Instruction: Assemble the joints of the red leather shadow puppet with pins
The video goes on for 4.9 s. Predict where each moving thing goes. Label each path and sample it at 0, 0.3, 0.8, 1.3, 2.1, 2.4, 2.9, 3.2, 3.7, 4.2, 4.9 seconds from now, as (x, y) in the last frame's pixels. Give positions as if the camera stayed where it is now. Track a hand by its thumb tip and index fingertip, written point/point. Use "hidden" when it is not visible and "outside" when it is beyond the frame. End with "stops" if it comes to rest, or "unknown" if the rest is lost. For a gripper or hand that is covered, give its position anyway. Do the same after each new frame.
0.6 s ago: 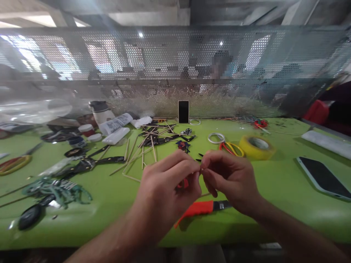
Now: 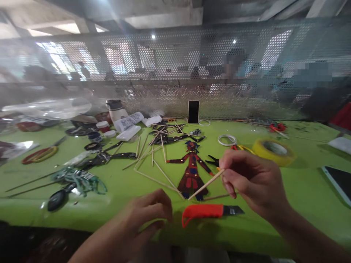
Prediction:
thin wooden stick: (207, 185) (204, 184) (215, 170) (194, 172) (186, 169) (184, 169) (183, 175) (184, 177) (185, 177) (186, 180) (149, 178)
left hand: (160, 222)/(163, 231) (159, 253)/(174, 234) (213, 164)/(217, 170) (193, 174)/(196, 183) (191, 173)/(192, 178) (190, 173)/(191, 176) (189, 181)/(191, 183) (192, 183)/(190, 186) (192, 181)/(192, 184) (190, 185)/(192, 190) (191, 182)/(186, 191)
right hand: (220, 170)/(223, 173) (217, 169)/(220, 170) (222, 161)/(223, 163) (197, 172)/(197, 171) (195, 173)/(191, 173) (194, 173)/(190, 173) (197, 177)/(193, 178) (197, 182)/(196, 181) (197, 181)/(195, 181) (202, 181)/(201, 183) (200, 178)/(197, 181)

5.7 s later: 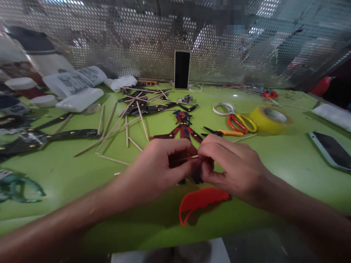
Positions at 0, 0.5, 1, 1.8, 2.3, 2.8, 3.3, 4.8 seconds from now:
thin wooden stick: (184, 159) (180, 157) (182, 160) (203, 166) (204, 169) (203, 168) (204, 163) (111, 173)
left hand: (198, 162)/(191, 172) (192, 162)/(192, 167) (196, 165)/(196, 173) (200, 171)/(206, 185) (198, 172)/(207, 188) (193, 168)/(185, 189) (197, 165)/(199, 182) (194, 162)/(197, 178)
right hand: (202, 161)/(201, 165) (203, 160)/(200, 165) (204, 162)/(205, 166) (212, 166)/(215, 169) (210, 167)/(214, 172) (207, 172)/(207, 174) (212, 163)/(214, 170) (204, 162)/(207, 162)

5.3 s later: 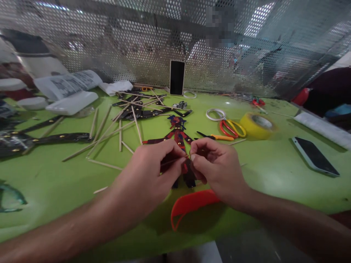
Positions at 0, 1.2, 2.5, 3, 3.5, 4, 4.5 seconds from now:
thin wooden stick: (102, 190) (112, 184) (110, 181) (99, 180) (109, 182) (112, 170) (101, 177)
left hand: (184, 161)/(185, 169) (179, 162)/(184, 171) (179, 163)/(180, 179) (179, 162)/(183, 179) (182, 166)/(186, 173) (177, 163)/(177, 174) (178, 162)/(178, 181)
right hand: (190, 160)/(192, 158) (187, 162)/(191, 159) (186, 165)/(188, 165) (188, 167)/(189, 169) (184, 160)/(190, 162) (186, 163)/(188, 162) (189, 165)/(193, 169)

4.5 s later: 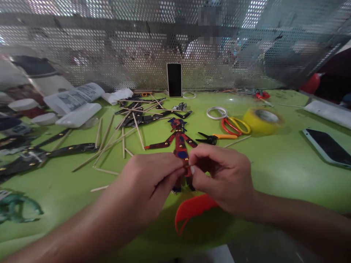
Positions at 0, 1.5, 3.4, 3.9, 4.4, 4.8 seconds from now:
thin wooden stick: (102, 188) (111, 181) (114, 182) (109, 184) (104, 186) (117, 181)
left hand: (177, 167)/(178, 186) (178, 163)/(185, 171) (179, 164)/(182, 168) (177, 162)/(174, 178) (175, 165)/(173, 182) (180, 166)/(180, 173)
right hand: (188, 169)/(193, 173) (185, 166)/(189, 166) (185, 157)/(191, 162) (186, 163)/(188, 164) (185, 164)/(186, 168) (188, 164)/(194, 164)

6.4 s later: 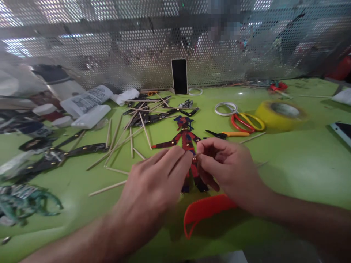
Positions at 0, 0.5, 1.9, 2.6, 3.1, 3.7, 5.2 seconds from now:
thin wooden stick: (116, 186) (109, 173) (108, 173) (127, 164) (172, 175) (133, 167) (122, 184)
left hand: (188, 165)/(192, 167) (179, 158)/(182, 167) (183, 165)/(185, 175) (184, 164)/(192, 169) (180, 166)/(189, 171) (186, 165)/(192, 171) (187, 175)/(185, 188)
right hand: (196, 160)/(200, 160) (196, 155)/(190, 157) (194, 164)/(202, 182) (194, 173)/(198, 181) (194, 174)/(197, 168) (200, 166)/(203, 166) (201, 168)/(197, 176)

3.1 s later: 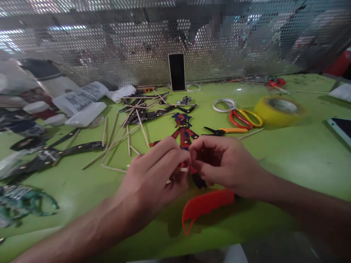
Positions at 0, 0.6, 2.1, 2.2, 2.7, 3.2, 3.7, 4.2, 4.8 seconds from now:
thin wooden stick: (170, 172) (129, 166) (119, 182) (119, 182) (121, 181) (118, 190) (123, 186) (117, 177) (114, 172)
left hand: (178, 163)/(187, 168) (184, 162)/(190, 168) (185, 172)/(184, 185) (185, 173)/(185, 184) (187, 174)/(187, 183) (179, 176)/(182, 183) (183, 174)/(184, 183) (181, 168)/(181, 179) (185, 162)/(184, 171)
right hand: (192, 171)/(196, 166) (199, 163)/(201, 163) (199, 165)/(196, 173) (202, 165)/(197, 173) (202, 165)/(195, 173) (199, 167)/(192, 169) (199, 176)/(197, 179) (193, 172)/(190, 176) (189, 167)/(194, 164)

